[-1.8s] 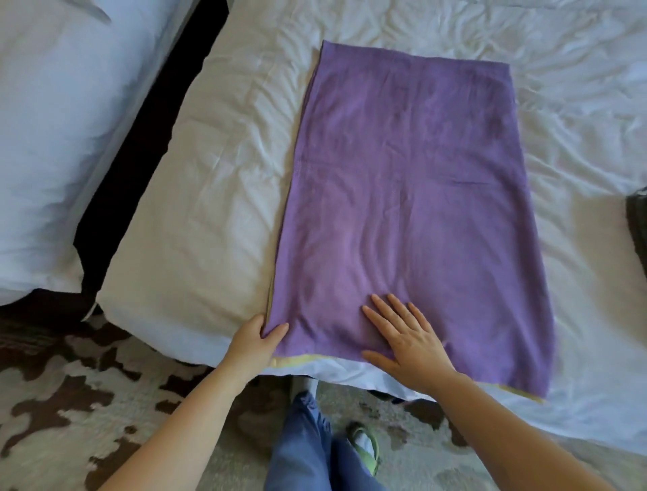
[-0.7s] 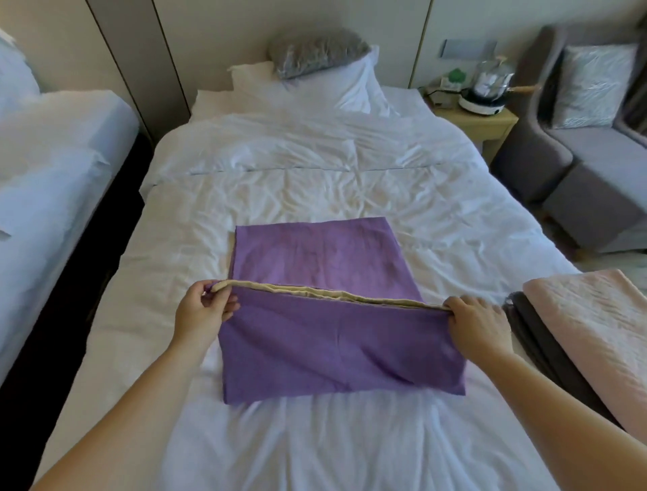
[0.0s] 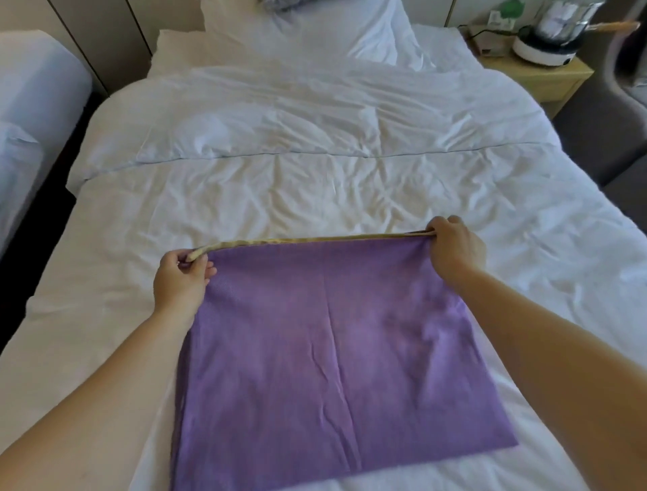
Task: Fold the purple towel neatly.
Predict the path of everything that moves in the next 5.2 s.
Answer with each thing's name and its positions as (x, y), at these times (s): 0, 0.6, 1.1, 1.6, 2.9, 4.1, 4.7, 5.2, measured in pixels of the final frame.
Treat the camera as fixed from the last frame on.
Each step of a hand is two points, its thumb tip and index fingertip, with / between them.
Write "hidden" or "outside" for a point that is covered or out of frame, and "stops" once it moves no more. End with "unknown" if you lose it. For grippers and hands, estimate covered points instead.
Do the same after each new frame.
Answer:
purple towel: (332, 354) (330, 354) (333, 354) (332, 373) (420, 366) (410, 362) (403, 354) (405, 355)
left hand: (200, 255)/(195, 252) (267, 358)/(254, 336) (193, 470)/(177, 475) (182, 475)/(156, 477) (413, 448)/(404, 408) (363, 285)/(356, 268) (346, 241)/(336, 251) (378, 284)/(375, 264)
right hand: (445, 238)/(431, 230) (413, 331)/(418, 306) (484, 414)/(494, 424) (485, 435)/(506, 420) (498, 426)/(501, 408) (433, 274)/(439, 281) (429, 233)/(433, 233) (402, 286)/(406, 259)

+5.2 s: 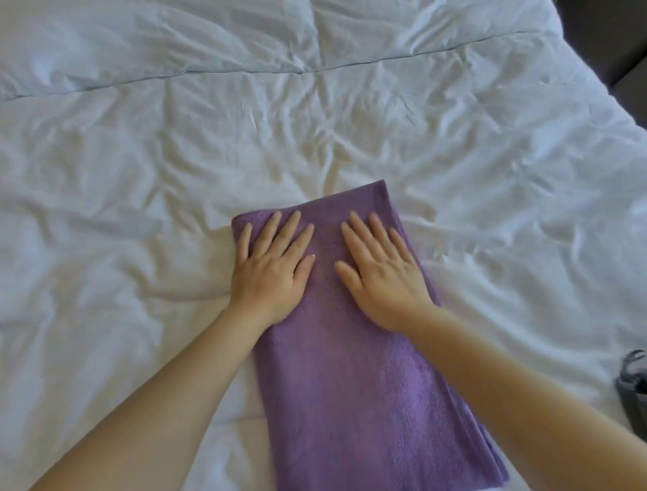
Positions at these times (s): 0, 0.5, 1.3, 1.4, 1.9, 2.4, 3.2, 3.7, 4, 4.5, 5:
purple towel: (349, 349) (348, 351) (416, 452) (433, 475) (444, 471) outside outside outside outside outside outside
left hand: (311, 257)/(310, 228) (325, 334)/(313, 293) outside outside (349, 355)/(313, 299) (363, 349)/(339, 327) outside outside outside outside outside
right hand: (341, 258)/(348, 218) (370, 354)/(374, 306) outside outside outside outside unknown

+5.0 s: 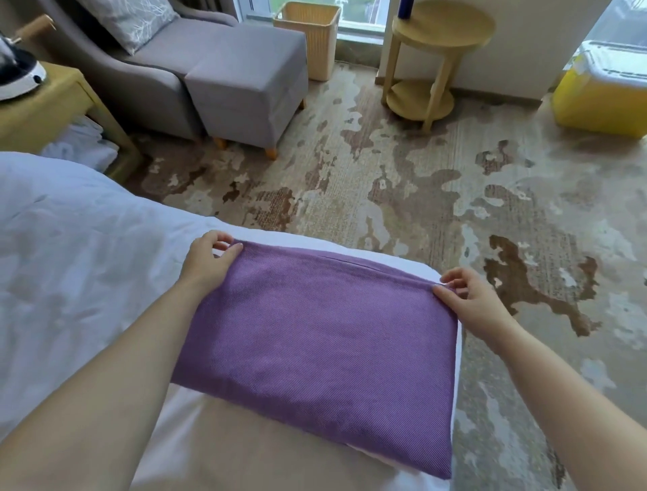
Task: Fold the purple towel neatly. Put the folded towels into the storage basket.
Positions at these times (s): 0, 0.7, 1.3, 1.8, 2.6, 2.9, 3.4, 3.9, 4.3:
purple towel: (326, 346) (335, 343) (325, 343) (325, 334) (319, 341) (320, 338) (323, 340) (352, 338) (492, 404)
pink textured towel: (379, 458) (379, 458) (379, 458) (379, 458) (379, 458) (379, 458) (366, 445) (437, 474) outside
dark gray towel: (298, 427) (298, 427) (298, 427) (298, 427) (298, 427) (298, 427) (282, 419) (354, 465) outside
left hand: (239, 242)/(234, 240) (271, 249)/(272, 234) (276, 307)/(276, 272) (299, 285)/(302, 253) (262, 325)/(261, 285) (249, 304)/(245, 274) (237, 292)/(249, 311) (212, 318)/(229, 347) (264, 405)/(283, 419)
right hand: (433, 287)/(438, 284) (437, 286)/(441, 295) (365, 358)/(389, 310) (360, 300)/(377, 271) (357, 369)/(376, 324) (385, 353)/(403, 320) (421, 340)/(410, 352) (474, 328)/(453, 329) outside/(642, 381)

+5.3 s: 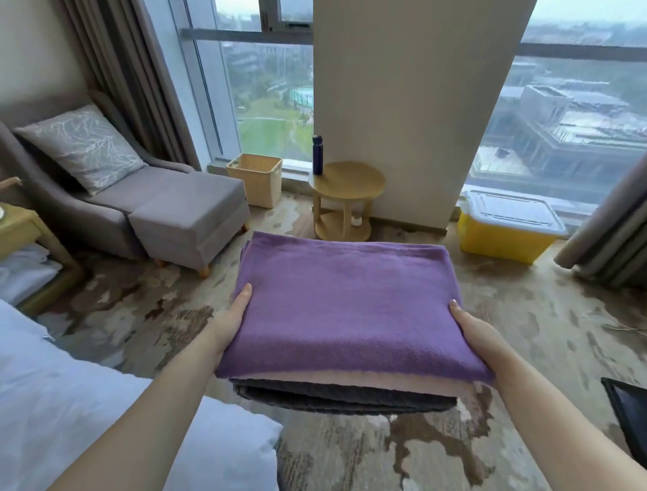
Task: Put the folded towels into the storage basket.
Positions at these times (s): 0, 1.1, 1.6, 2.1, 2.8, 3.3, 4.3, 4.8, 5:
purple towel: (350, 307) (274, 163) (251, 138) (234, 120) (252, 106) (257, 112) (255, 159) (258, 175) (259, 180)
pink textured towel: (364, 382) (274, 160) (253, 130) (230, 113) (252, 100) (255, 109) (254, 161) (261, 179) (262, 184)
dark gray towel: (344, 398) (270, 173) (251, 141) (226, 120) (247, 104) (249, 110) (242, 159) (246, 176) (247, 181)
left hand: (252, 283)/(252, 306) (225, 150)/(222, 175) (212, 129)/(212, 149) (199, 107)/(201, 124) (226, 97)/(228, 106) (234, 101)/(234, 113) (237, 154)/(238, 159) (244, 172)/(244, 175) (245, 176)/(246, 180)
right hand: (446, 301)/(442, 317) (316, 156)/(317, 168) (285, 129)/(285, 138) (265, 115)/(268, 125) (277, 104)/(276, 110) (279, 113)/(278, 117) (268, 157)/(274, 160) (268, 174)/(276, 175) (269, 179)/(276, 181)

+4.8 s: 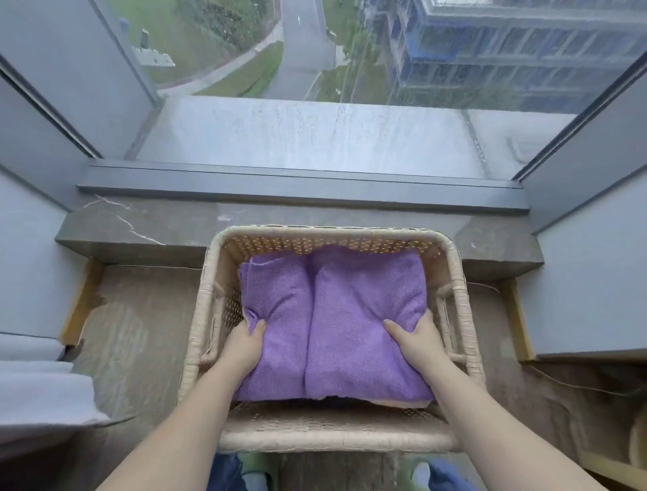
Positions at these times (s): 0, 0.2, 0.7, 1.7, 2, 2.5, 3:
pink textured towel: (394, 403) (385, 396) (380, 395) (382, 394) (382, 394) (382, 394) hidden
left hand: (261, 320)/(260, 323) (263, 320)/(265, 325) (265, 324)/(261, 330) (268, 372)/(281, 295) (282, 309)/(268, 277) (274, 320)/(273, 287) (260, 385)/(272, 308)
right hand: (384, 321)/(411, 306) (376, 321)/(398, 309) (373, 327)/(399, 320) (386, 370)/(367, 295) (359, 305)/(380, 281) (360, 325)/(377, 292) (385, 392)/(371, 318)

